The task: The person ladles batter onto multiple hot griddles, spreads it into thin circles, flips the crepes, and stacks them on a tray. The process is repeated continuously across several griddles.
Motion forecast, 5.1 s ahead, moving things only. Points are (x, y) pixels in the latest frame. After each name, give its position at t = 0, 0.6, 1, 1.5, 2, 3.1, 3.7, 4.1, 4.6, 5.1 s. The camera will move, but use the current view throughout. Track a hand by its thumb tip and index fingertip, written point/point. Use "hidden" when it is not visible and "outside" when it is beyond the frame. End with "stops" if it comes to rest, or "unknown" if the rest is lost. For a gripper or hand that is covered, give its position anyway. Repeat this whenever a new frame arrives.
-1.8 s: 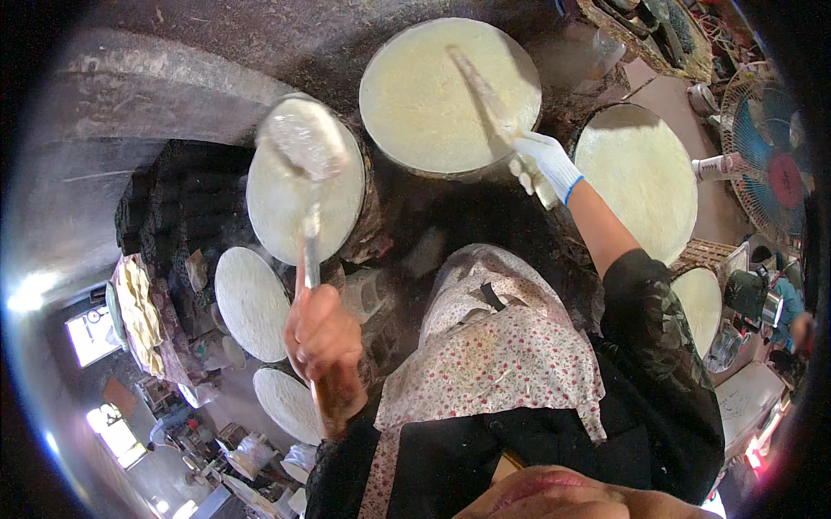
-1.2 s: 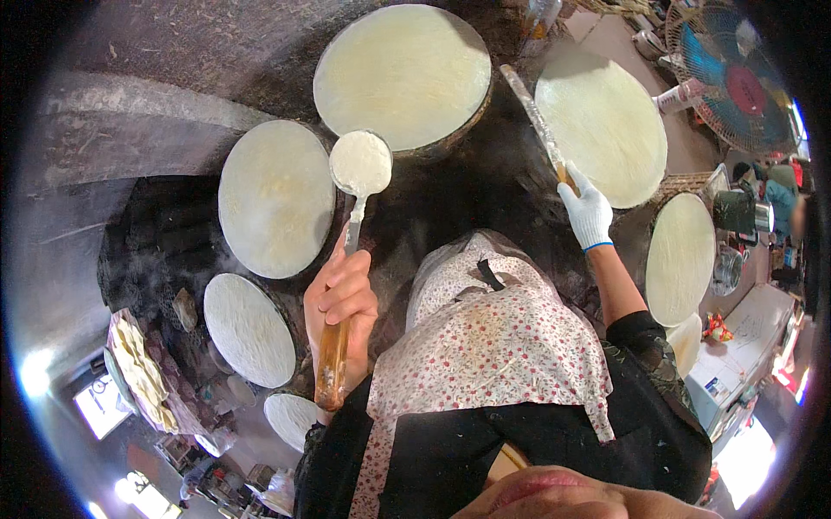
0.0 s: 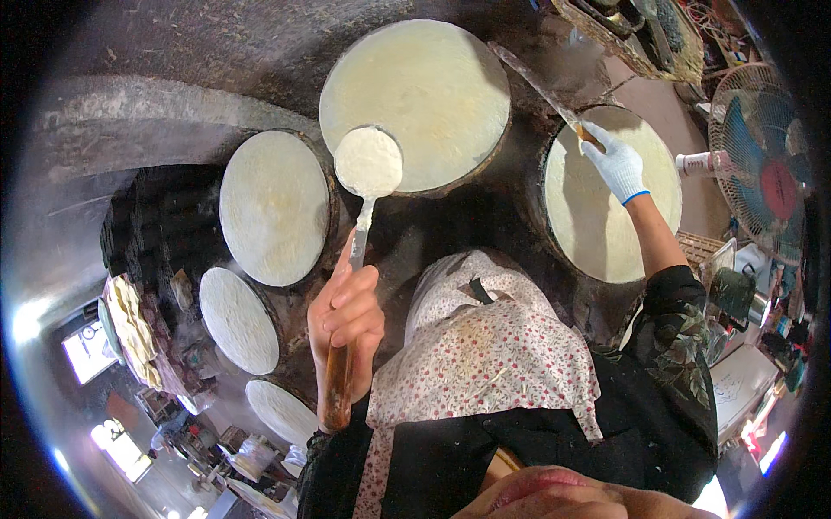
metal ladle with wooden handle: (362, 227) (352, 229) (345, 226) (337, 235) (305, 279) (337, 284) (338, 284) (333, 266) (328, 284) (322, 301)
long narrow spatula with wooden handle: (567, 117) (557, 80) (540, 66) (500, 42) (514, 206) (533, 230) (544, 181) (552, 136) (492, 43) (488, 42)
left hand: (341, 270)/(363, 228) (333, 276)/(354, 228) (326, 273)/(345, 224) (317, 278)/(340, 229) (294, 298)/(307, 265) (319, 308)/(340, 273) (318, 309)/(340, 270) (314, 304)/(331, 261) (312, 328)/(327, 282) (309, 344)/(323, 298)
right hand: (582, 146)/(583, 124) (578, 100)/(571, 79) (568, 89)/(557, 66) (518, 70)/(518, 48) (523, 256)/(531, 231) (539, 273)/(551, 248) (548, 218)/(558, 196) (560, 167)/(565, 147) (510, 74)/(512, 51) (485, 63)/(496, 55)

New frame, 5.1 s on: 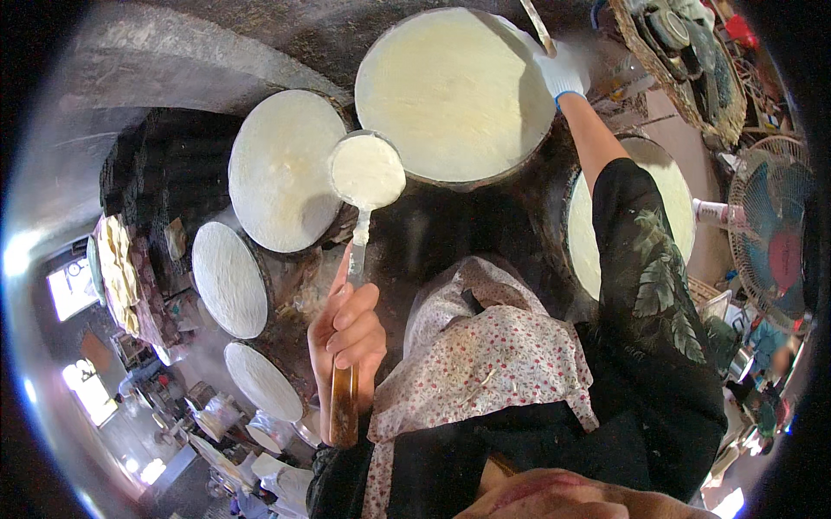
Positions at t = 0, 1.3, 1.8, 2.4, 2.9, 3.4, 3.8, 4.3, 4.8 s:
metal ladle with wooden handle: (360, 244) (340, 262) (350, 251) (347, 188) (424, 95) (369, 143) (365, 238) (389, 258) (388, 253)
long narrow spatula with wooden handle: (541, 31) outside (538, 52) (522, 108) (523, 130) (516, 131) (522, 124) (498, 128) (477, 163)
thin round pale crepe: (454, 95) (451, 80) (491, 35) (450, 91) stops
left hand: (340, 290)/(359, 242) (328, 300)/(342, 256) (334, 286)/(352, 242) (336, 203)/(349, 172) (419, 92)/(415, 103) (356, 160)/(344, 187) (356, 254)/(369, 217) (372, 280)/(392, 242) (372, 268)/(390, 233)
right hand: (536, 50)/(546, 45) (527, 20)/(532, 12) outside (526, 149)/(533, 117) (532, 163)/(537, 141) (532, 170)/(531, 146) (531, 169)/(535, 146) (517, 161)/(518, 141) (486, 199)/(490, 169)

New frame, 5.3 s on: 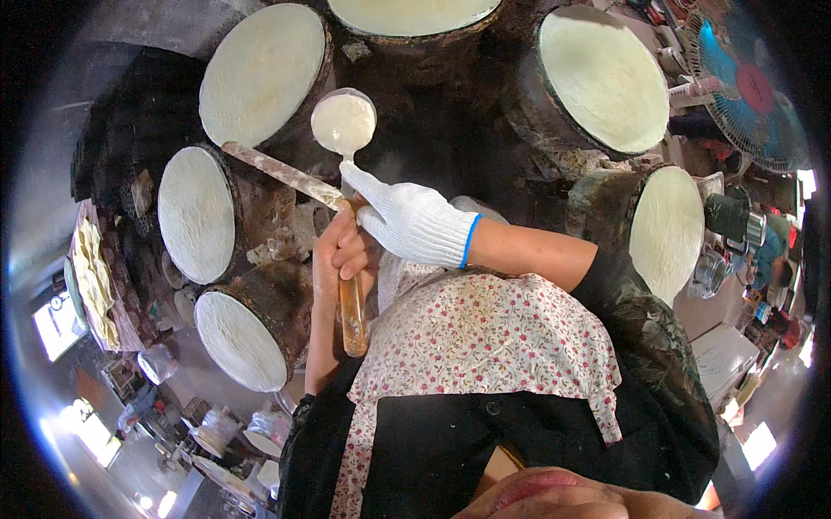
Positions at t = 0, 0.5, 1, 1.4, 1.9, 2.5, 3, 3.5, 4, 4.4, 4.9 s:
metal ladle with wooden handle: (348, 188) (362, 202) (378, 202) (374, 199) (382, 197) (361, 200) (380, 162) (355, 132) (407, 172) (387, 163) (391, 152)
long narrow spatula with wooden handle: (325, 193) (377, 229) (393, 221) (388, 222) (395, 223) (367, 227) (374, 186) (356, 189) (400, 200) (376, 192) (372, 179)
thin round pale crepe: (604, 79) (604, 79) (604, 79) (604, 79) (604, 79) (604, 79) (604, 79) (605, 74) (608, 64) (651, 198) (608, 248)
left hand: (335, 204)/(356, 201) (355, 225)/(381, 217) (377, 220)/(399, 212) (374, 219)/(398, 213) (380, 219)/(401, 213) (351, 223)/(366, 212) (359, 176)/(378, 172) (335, 165)/(345, 168) (383, 183)/(404, 179) (360, 173)/(381, 174) (362, 156)/(378, 157)
right hand: (364, 219)/(352, 169) (470, 105)/(471, 111) (495, 42)/(489, 44) (502, 44)/(497, 46) (485, 65)/(485, 73) (415, 91)/(414, 90) (605, 151)/(611, 137) (581, 139)/(582, 125) (657, 97)/(656, 91) (716, 243)/(716, 241) (612, 303)/(612, 306)

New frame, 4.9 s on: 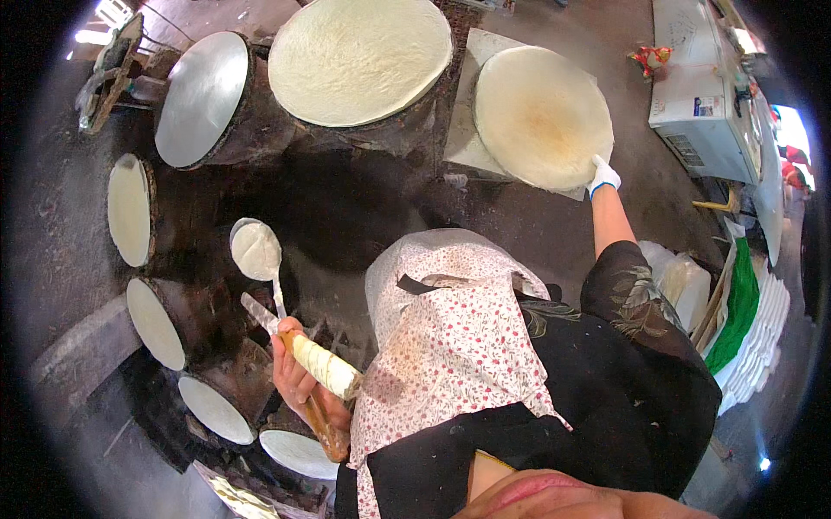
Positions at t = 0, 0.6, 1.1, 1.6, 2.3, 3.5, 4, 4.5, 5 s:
metal ladle with wooden handle: (279, 305) (306, 318) (364, 367) (375, 345) (364, 508) (263, 457) (50, 157) outside outside
long narrow spatula with wooden handle: (292, 341) (330, 332) (294, 325) (333, 341) (337, 467) (174, 350) (183, 8) outside outside
thin round pale crepe: (543, 118) outside stops
left hand: (267, 332)/(275, 325) (310, 333)/(317, 320) (361, 368)/(355, 367) (379, 337)/(375, 344) (370, 510)/(382, 507) (267, 455)/(258, 449) (48, 167)/(47, 184) outside outside
right hand: (593, 154)/(596, 155) (413, 184)/(403, 175) (310, 296)/(295, 296) (330, 320)/(325, 325) (338, 427)/(329, 450) (198, 320)/(178, 328) (204, 27)/(197, 5) outside (214, 16)/outside

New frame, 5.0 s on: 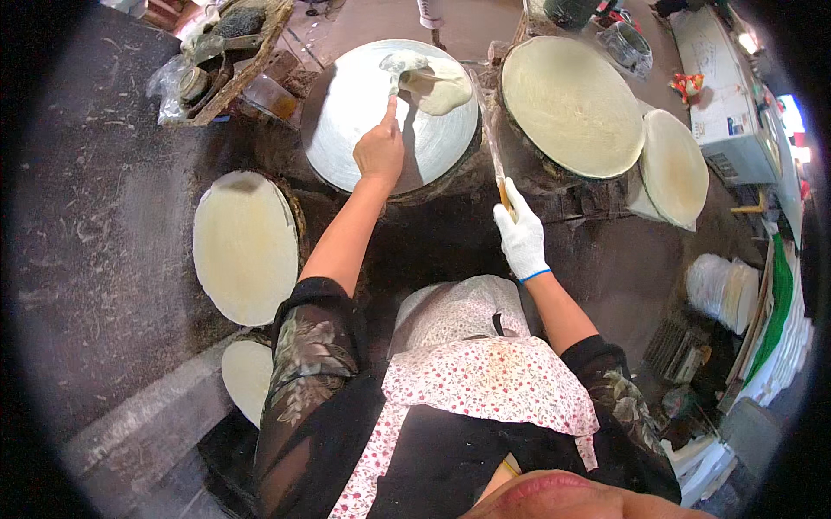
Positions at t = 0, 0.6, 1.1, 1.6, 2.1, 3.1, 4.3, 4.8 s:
metal ladle with wooden handle: (395, 88) (340, 173) (302, 193) (332, 211) (328, 209) (334, 232) (329, 241) (348, 217)
long narrow spatula with wooden handle: (499, 171) (437, 115) (466, 110) (422, 110) (434, 99) (405, 117) (382, 107) (412, 117)
left hand: (395, 124)/(395, 98) (352, 204)/(344, 176) (319, 240)/(302, 201) (347, 255)/(335, 222) (347, 249)/(330, 214) (356, 251)/(348, 223) (357, 254)/(328, 246) (379, 233)/(350, 223)
right hand: (498, 211)/(506, 182) (456, 158)/(460, 137) (457, 138)/(460, 117) (443, 135)/(442, 114) (440, 119)/(437, 105) (435, 120)/(424, 109) (413, 120)/(402, 115) (443, 116)/(428, 107)

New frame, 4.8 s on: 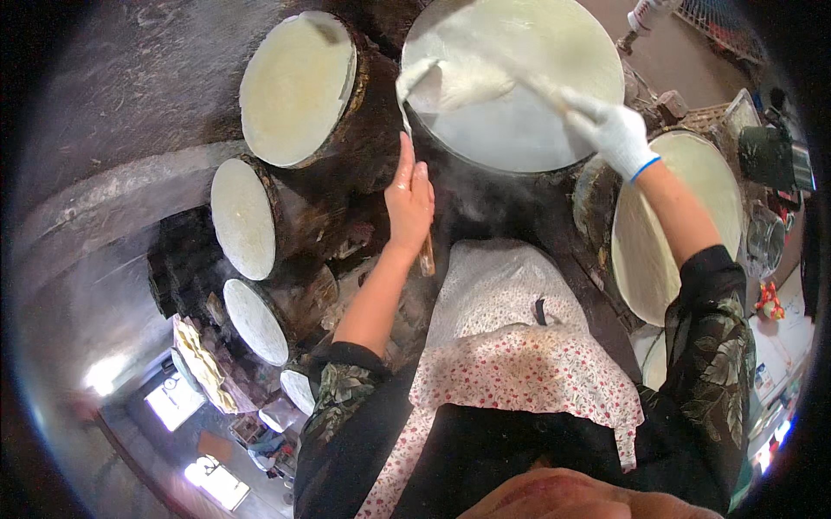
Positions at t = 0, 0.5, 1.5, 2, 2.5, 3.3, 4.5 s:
metal ladle with wooden handle: (408, 130) (434, 147) (406, 185) (441, 161) (498, 173) (532, 159) (561, 149)
long narrow spatula with wooden handle: (545, 91) (623, 141) (614, 136) (601, 122) (590, 176) (637, 130) (667, 161)
left hand: (423, 166)/(406, 136) (454, 200)/(436, 138) (420, 223)/(432, 210) (449, 209)/(464, 198) (502, 221)/(515, 214) (530, 210)/(544, 190) (552, 153)/(586, 134)
right hand: (573, 119)/(569, 96) (626, 191)/(635, 160) (597, 153)/(613, 132) (596, 160)/(604, 133) (596, 190)/(602, 161) (631, 149)/(637, 136) (663, 185)/(664, 163)

